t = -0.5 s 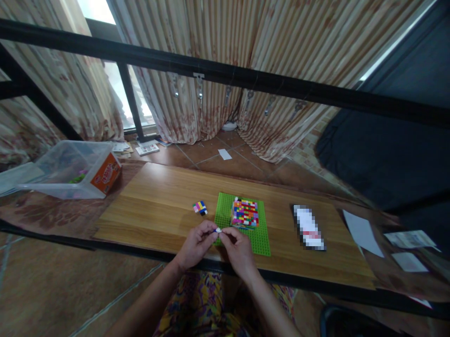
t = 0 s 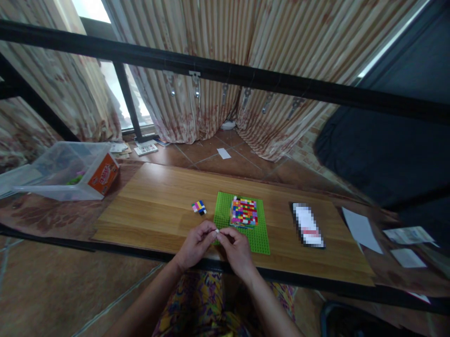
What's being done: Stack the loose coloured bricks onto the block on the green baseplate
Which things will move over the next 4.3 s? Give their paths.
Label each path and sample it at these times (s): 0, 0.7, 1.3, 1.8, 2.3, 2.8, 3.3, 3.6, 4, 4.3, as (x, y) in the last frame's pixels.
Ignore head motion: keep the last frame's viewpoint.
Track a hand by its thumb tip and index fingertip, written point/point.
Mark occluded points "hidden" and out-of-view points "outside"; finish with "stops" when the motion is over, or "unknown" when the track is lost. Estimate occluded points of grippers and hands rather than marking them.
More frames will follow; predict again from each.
small white brick: (217, 233) (222, 233) (239, 197) stops
small white brick: hidden (216, 231) (216, 230) (217, 231) (216, 230) (214, 226) (215, 229) (216, 231) (233, 221) (247, 205)
left hand: (217, 234)/(217, 236) (217, 233)/(217, 238) (217, 232)/(217, 239) (218, 233)/(217, 239) (217, 233)/(216, 238) (216, 230)/(215, 225) (218, 234)/(217, 228) (218, 235)/(217, 231) stops
right hand: (218, 235)/(216, 237) (225, 233)/(221, 235) (242, 197)/(238, 199) (239, 197)/(235, 201) (238, 197)/(234, 202) (228, 228)/(223, 226) (218, 230)/(214, 231) (218, 230)/(216, 234) (233, 222)/(231, 220) (248, 205)/(245, 203)

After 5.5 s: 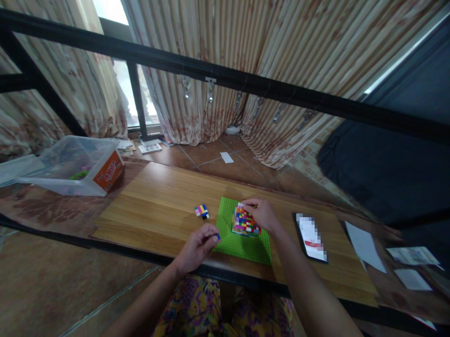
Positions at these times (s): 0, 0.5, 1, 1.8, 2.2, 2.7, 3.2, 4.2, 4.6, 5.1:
small blue brick: (218, 237) (218, 237) (217, 238) (218, 236) (217, 233) (218, 234) (245, 210) (241, 207) stops
left hand: (220, 239)/(219, 239) (220, 239)/(219, 241) (219, 238)/(218, 238) (219, 237)/(218, 235) (218, 235)/(219, 229) (218, 238)/(221, 228) (220, 240)/(221, 229) (239, 219)/(242, 207) (242, 220)/(242, 207) (244, 222)/(242, 207)
right hand: (243, 205)/(240, 205) (241, 206)/(239, 207) (247, 202)/(243, 202) (244, 201)/(243, 212) (231, 227)/(225, 225) (221, 237)/(216, 233) (248, 210)/(244, 210) (245, 207)/(243, 209) (243, 203)/(245, 203) (242, 203)/(241, 205)

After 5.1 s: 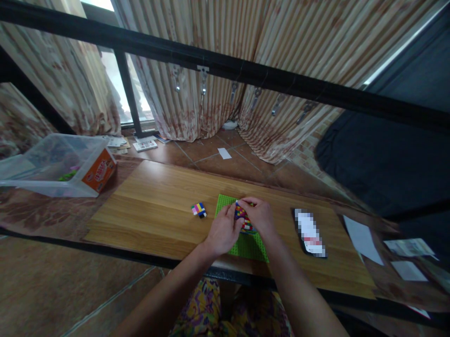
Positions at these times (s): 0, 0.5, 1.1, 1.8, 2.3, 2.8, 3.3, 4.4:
small white brick: (201, 214) hidden hidden (217, 240) (217, 245) (219, 242) (220, 245) (246, 200)
small black brick: hidden hidden (202, 216) (210, 239) hidden hidden hidden hidden
small blue brick: hidden hidden (201, 214) (212, 239) (214, 243) stops
left hand: (242, 220)/(240, 205) (216, 218)/(218, 202) (198, 219)/(204, 214) (214, 244)/(213, 240) (216, 248)/(215, 242) (217, 248)/(217, 243) stops
right hand: (240, 201)/(239, 203) (240, 201)/(239, 203) (250, 230)/(244, 227) (225, 249)/(221, 240) (218, 245)/(213, 247) (221, 243)/(216, 248) (222, 246)/(217, 252) (245, 203)/(242, 209)

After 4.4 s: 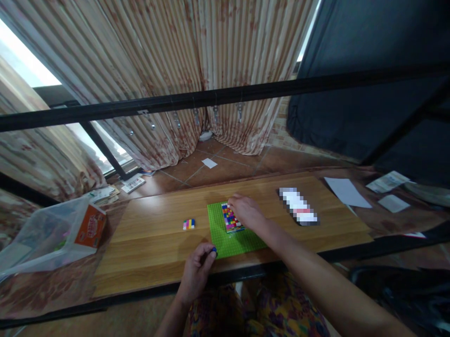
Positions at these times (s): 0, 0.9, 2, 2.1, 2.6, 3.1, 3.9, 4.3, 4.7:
small black brick: hidden hidden (212, 249) (210, 247) (208, 246) (209, 253) (232, 203) stops
small blue brick: (214, 250) (214, 250) (210, 245) (208, 244) (204, 244) (207, 251) stops
left hand: (215, 254)/(218, 253) (215, 254)/(218, 254) (210, 250)/(213, 242) (208, 248)/(209, 243) (205, 248)/(206, 246) (208, 252)/(209, 252) stops
right hand: (230, 204)/(230, 210) (230, 198)/(228, 199) (227, 206)/(223, 206) (224, 221)/(218, 221) (207, 248)/(206, 247) (212, 254)/(207, 256) (236, 204)/(232, 206) (232, 206)/(230, 209) (231, 206)/(229, 209)

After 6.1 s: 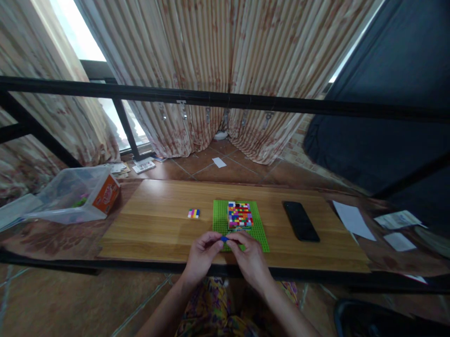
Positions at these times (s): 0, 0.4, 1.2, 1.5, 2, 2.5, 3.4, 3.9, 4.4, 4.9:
small blue brick: (224, 239) (243, 200) (238, 203) (238, 203) (237, 203) (237, 204) hidden hidden hidden hidden
multicoloured brick cluster: (193, 213) (193, 213) (193, 213) (193, 213) (193, 213) (193, 213) (195, 214) (201, 228) (228, 239) (242, 257)
left hand: (223, 243)/(222, 240) (222, 251)/(223, 235) (221, 251)/(224, 238) (221, 251)/(224, 239) (221, 251)/(224, 239) (220, 250)/(223, 240) (195, 219)/(197, 215) (209, 231)/(205, 228) (232, 243)/(225, 234) (251, 262)/(243, 253)
right hand: (230, 239)/(225, 239) (248, 201)/(244, 200) (239, 202)/(237, 206) (238, 202)/(237, 206) (238, 203)/(238, 205) (239, 200)/(236, 206) (265, 224)/(261, 224) (245, 245)/(240, 245) (238, 251)/(235, 248) (253, 261)/(251, 252)

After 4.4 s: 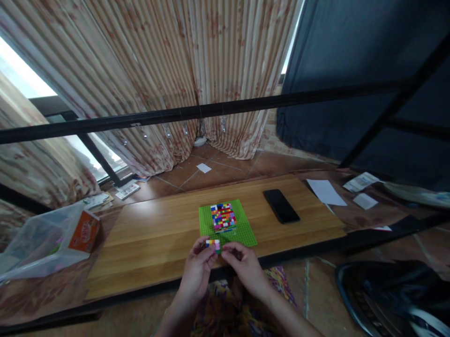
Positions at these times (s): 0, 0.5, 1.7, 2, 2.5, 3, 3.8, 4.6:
multicoloured brick cluster: (213, 244) (225, 260) (219, 247) (220, 246) (199, 233) (197, 234) (198, 234) (193, 233)
small dark brick: hidden hidden hidden hidden (232, 216) (222, 207) (223, 207) (215, 207)
left hand: (215, 247)/(209, 240) (230, 260)/(225, 254) (225, 250)/(224, 255) (224, 248)/(223, 253) (204, 234)/(204, 236) (201, 234)/(201, 236) (200, 234)/(202, 237) (196, 233)/(200, 235)
right hand: (222, 253)/(221, 251) (232, 259)/(232, 250) (224, 245)/(226, 251) (225, 243)/(226, 250) (234, 217)/(234, 217) (224, 207)/(224, 207) (221, 208)/(222, 207) (209, 233)/(207, 232)

